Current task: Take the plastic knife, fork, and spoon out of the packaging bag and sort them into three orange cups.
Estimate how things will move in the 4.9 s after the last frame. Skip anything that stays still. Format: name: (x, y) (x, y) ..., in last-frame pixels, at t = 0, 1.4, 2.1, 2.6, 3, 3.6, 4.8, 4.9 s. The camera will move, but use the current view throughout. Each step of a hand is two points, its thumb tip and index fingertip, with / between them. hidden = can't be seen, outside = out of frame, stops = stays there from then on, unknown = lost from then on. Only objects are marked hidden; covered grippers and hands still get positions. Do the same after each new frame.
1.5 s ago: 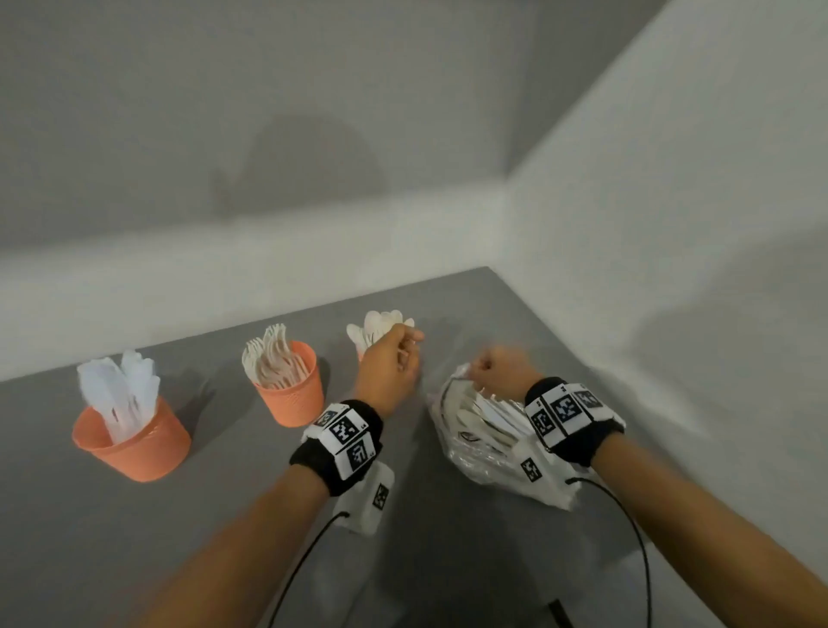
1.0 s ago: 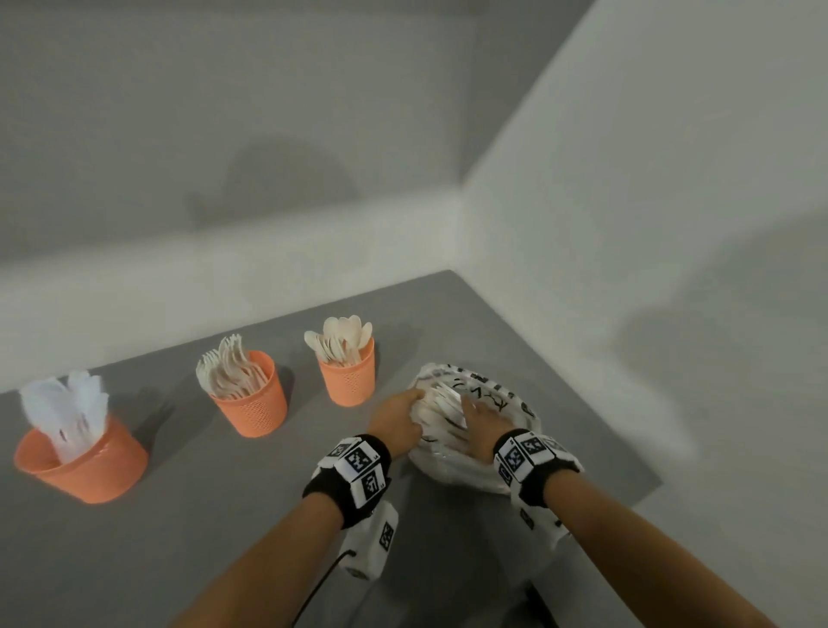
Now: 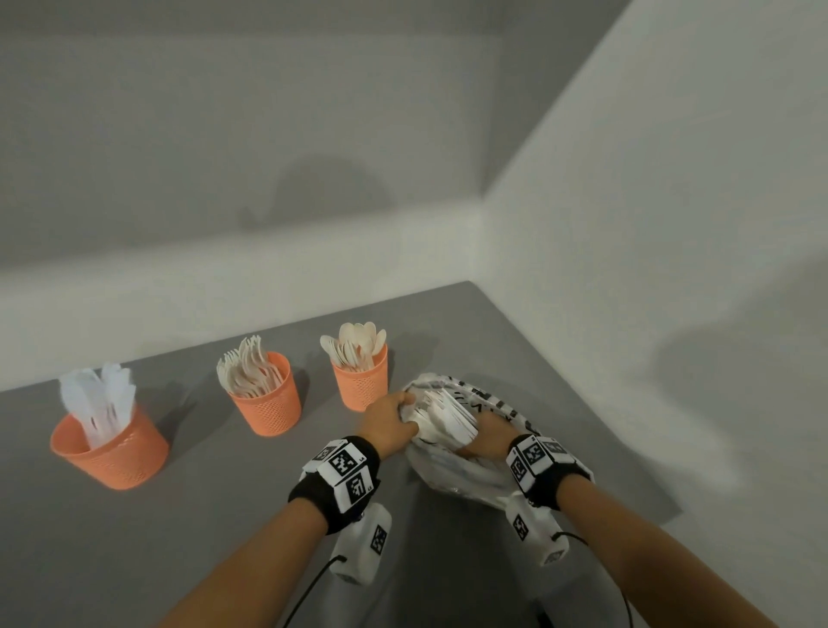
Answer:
clear printed plastic bag: (472, 440) (506, 422) stops
bunch of mixed white cutlery: (444, 420) (249, 388) (192, 386) (200, 393) (226, 385) (209, 400) (200, 386) (205, 387)
few white plastic knives: hidden hidden hidden hidden hidden (170, 401) (17, 378) (47, 399)
left hand: (410, 425)/(411, 395) (236, 418)/(260, 413) (226, 418)/(221, 418) (229, 418)/(232, 415) (191, 408)/(201, 438) (172, 390)/(175, 406) (31, 345)/(40, 378) (55, 364)/(48, 381)
right hand: (446, 453)/(456, 429) (213, 392)/(231, 372) (155, 401)/(150, 414) (160, 410)/(149, 425) (193, 395)/(191, 398) (174, 417)/(159, 423) (173, 405)/(179, 402) (177, 406)/(187, 405)

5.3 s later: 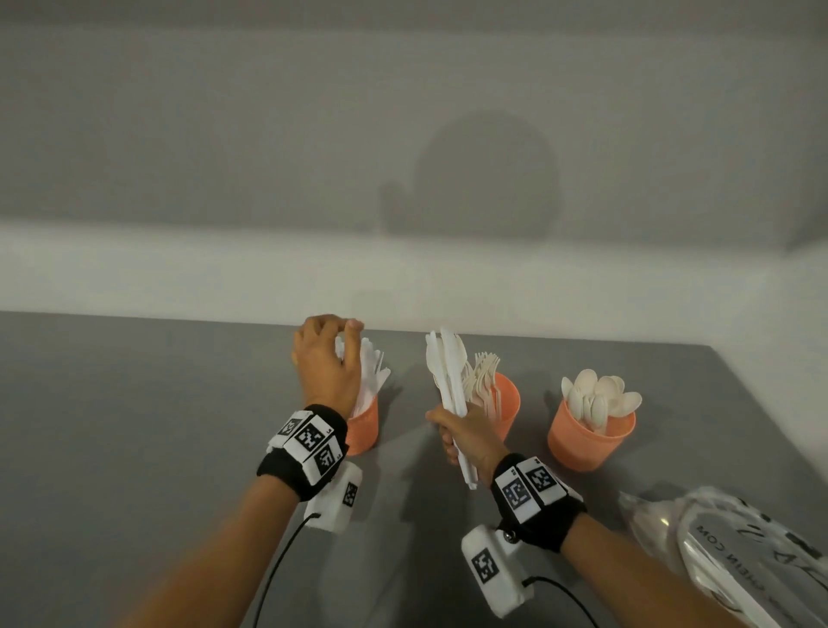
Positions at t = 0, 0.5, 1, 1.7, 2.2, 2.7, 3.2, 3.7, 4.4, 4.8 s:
bunch of mixed white cutlery: (453, 404) (449, 409) (475, 426) (467, 423) (435, 408) (443, 407) (443, 394) (457, 425) (445, 414) (445, 407)
few white plastic knives: hidden hidden hidden (406, 413) (298, 310) (340, 367) hidden hidden hidden hidden
white plastic knife: hidden hidden hidden hidden hidden hidden hidden hidden (421, 384) (322, 314)
left hand: (353, 320)/(360, 329) (452, 375)/(454, 390) (457, 391)/(479, 400) (394, 374)/(417, 371) (314, 273)/(315, 303) (363, 350)/(350, 375) (448, 369)/(431, 374) (466, 370)/(477, 401) (430, 387)/(410, 369) (319, 302)/(287, 250)
right hand: (430, 416)/(441, 421) (416, 433)/(421, 401) (462, 410)/(451, 413) (437, 419)/(436, 422) (414, 387)/(401, 406) (420, 392)/(417, 397) (429, 401)/(426, 390) (441, 416)/(437, 432) (434, 399)/(425, 420) (436, 394)/(418, 398)

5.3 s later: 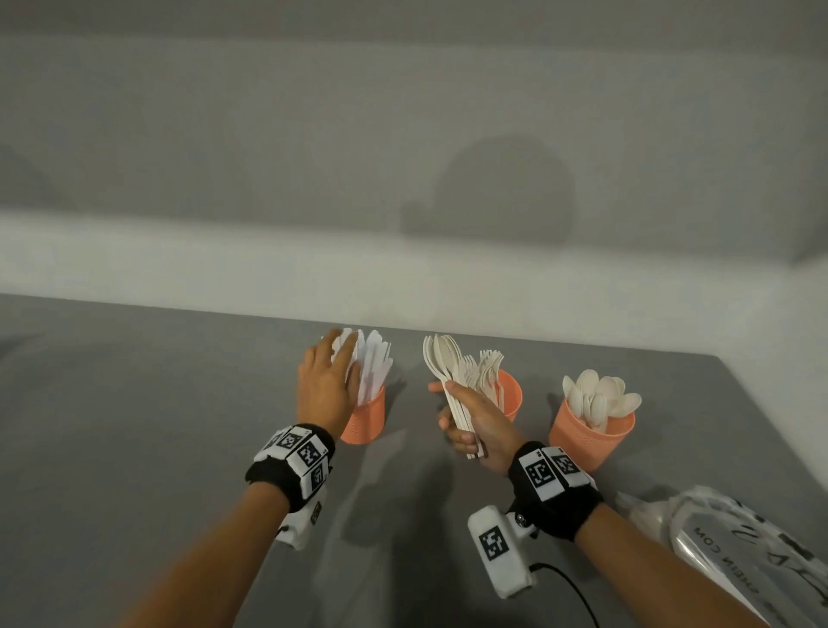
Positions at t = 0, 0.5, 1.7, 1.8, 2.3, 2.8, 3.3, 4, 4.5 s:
bunch of mixed white cutlery: (455, 394) (481, 400) (557, 414) (554, 413) (568, 413) (656, 374) (616, 405) hidden hidden
few white plastic forks: hidden hidden (486, 367) (495, 368) (533, 355) (490, 318) (500, 369) hidden hidden
left hand: (359, 359)/(356, 339) (464, 357)/(478, 367) (512, 362)/(510, 357) (521, 366)/(516, 359) (554, 355)/(554, 354) (492, 307)/(506, 291) (522, 375)/(521, 354) (521, 396)/(500, 378) (635, 394)/(632, 361)
right hand: (447, 379)/(428, 388) (474, 380)/(457, 393) (554, 395)/(538, 414) (552, 392)/(528, 408) (556, 391)/(542, 398) (650, 363)/(650, 348) (612, 398)/(610, 380) (582, 389)/(601, 365) (710, 427)/(689, 439)

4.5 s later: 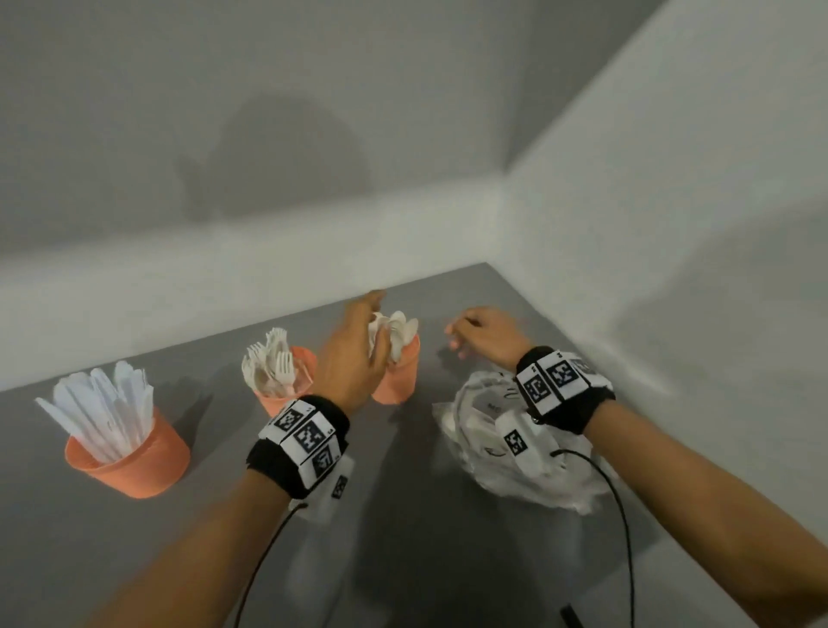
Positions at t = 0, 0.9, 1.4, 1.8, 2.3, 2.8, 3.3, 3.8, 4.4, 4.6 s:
clear printed plastic bag: (511, 447) (533, 437) (530, 442) (530, 447) (529, 452) (531, 457) (528, 460) (515, 451) stops
bunch of mixed white cutlery: hidden (477, 425) (477, 429) (482, 433) (484, 432) (497, 421) (500, 422) (492, 415) (499, 401) (535, 364)
left hand: (389, 324)/(384, 295) (450, 429)/(469, 402) (449, 433)/(468, 405) (451, 431)/(468, 406) (453, 429)/(468, 405) (455, 419)/(467, 400) (469, 428)/(468, 401) (451, 412)/(449, 386) (462, 415)/(468, 392) (462, 401)/(473, 389)
right hand: (459, 326)/(451, 342) (494, 441)/(485, 410) (497, 446)/(491, 402) (500, 451)/(500, 432) (507, 453)/(508, 442) (503, 451)/(504, 412) (506, 461)/(494, 444) (499, 440)/(499, 424) (490, 433)/(489, 426) (499, 367)/(509, 373)

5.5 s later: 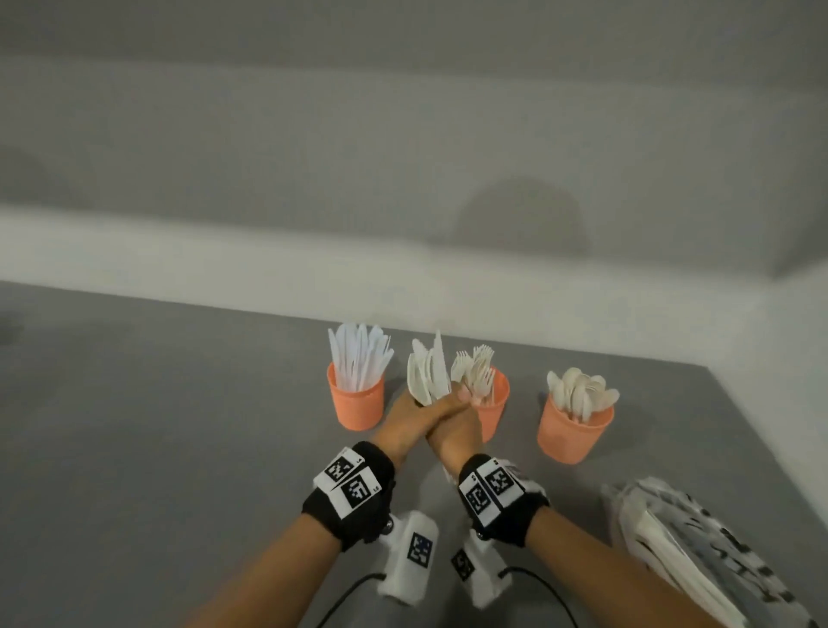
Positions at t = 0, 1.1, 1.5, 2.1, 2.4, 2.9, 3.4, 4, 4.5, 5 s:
bunch of mixed white cutlery: (432, 386) (437, 390) (432, 369) (455, 387) (461, 392) (455, 396) (463, 394) (461, 397) (458, 399) (456, 406)
few white plastic knives: hidden hidden hidden hidden (425, 354) (401, 363) (399, 367) (394, 342) (412, 328) (388, 288)
left hand: (464, 392)/(457, 385) (461, 369)/(459, 378) (456, 364)/(454, 366) (453, 351)/(435, 345) (423, 329)/(430, 342) (434, 336)/(433, 352) (419, 338)/(418, 354) (426, 326)/(423, 334) (438, 318)/(433, 324) (393, 262)/(403, 275)
right hand: (431, 404)/(433, 386) (412, 409)/(413, 413) (421, 404)/(417, 402) (431, 392)/(425, 382) (434, 372)/(431, 381) (426, 397)/(414, 386) (438, 388)/(432, 378) (444, 409)/(424, 393) (442, 416)/(429, 404) (442, 423)/(437, 415)

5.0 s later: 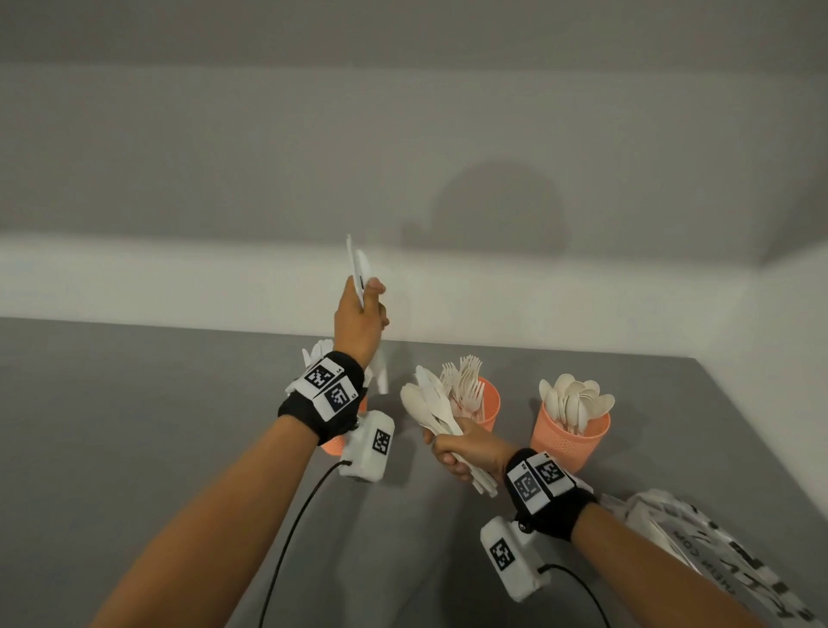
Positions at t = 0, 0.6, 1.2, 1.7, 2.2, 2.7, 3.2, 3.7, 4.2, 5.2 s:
bunch of mixed white cutlery: (446, 427) (447, 418) (440, 420) (441, 404) (439, 407) (438, 405) (441, 416) (436, 423) (449, 418) (530, 434)
few white plastic knives: (365, 304) (395, 366) (380, 346) (295, 304) (333, 368) hidden hidden hidden hidden hidden
white plastic fork: hidden hidden hidden hidden hidden hidden hidden hidden (447, 387) (422, 346)
left hand: (369, 276)/(380, 290) (421, 353)/(414, 370) (388, 313)/(402, 332) (305, 273)/(305, 310) (350, 350)/(344, 368) (406, 361)/(400, 367) (414, 379)/(422, 369) (428, 378)/(428, 376) (446, 358)/(445, 377) (440, 280)/(444, 286)
right hand: (432, 447)/(426, 439) (426, 426)/(418, 422) (411, 419)/(429, 430) (413, 393)/(408, 406) (419, 390)/(407, 403) (411, 394)/(414, 401) (417, 407)/(408, 408) (419, 430)/(402, 428) (430, 421)/(428, 424) (524, 427)/(502, 441)

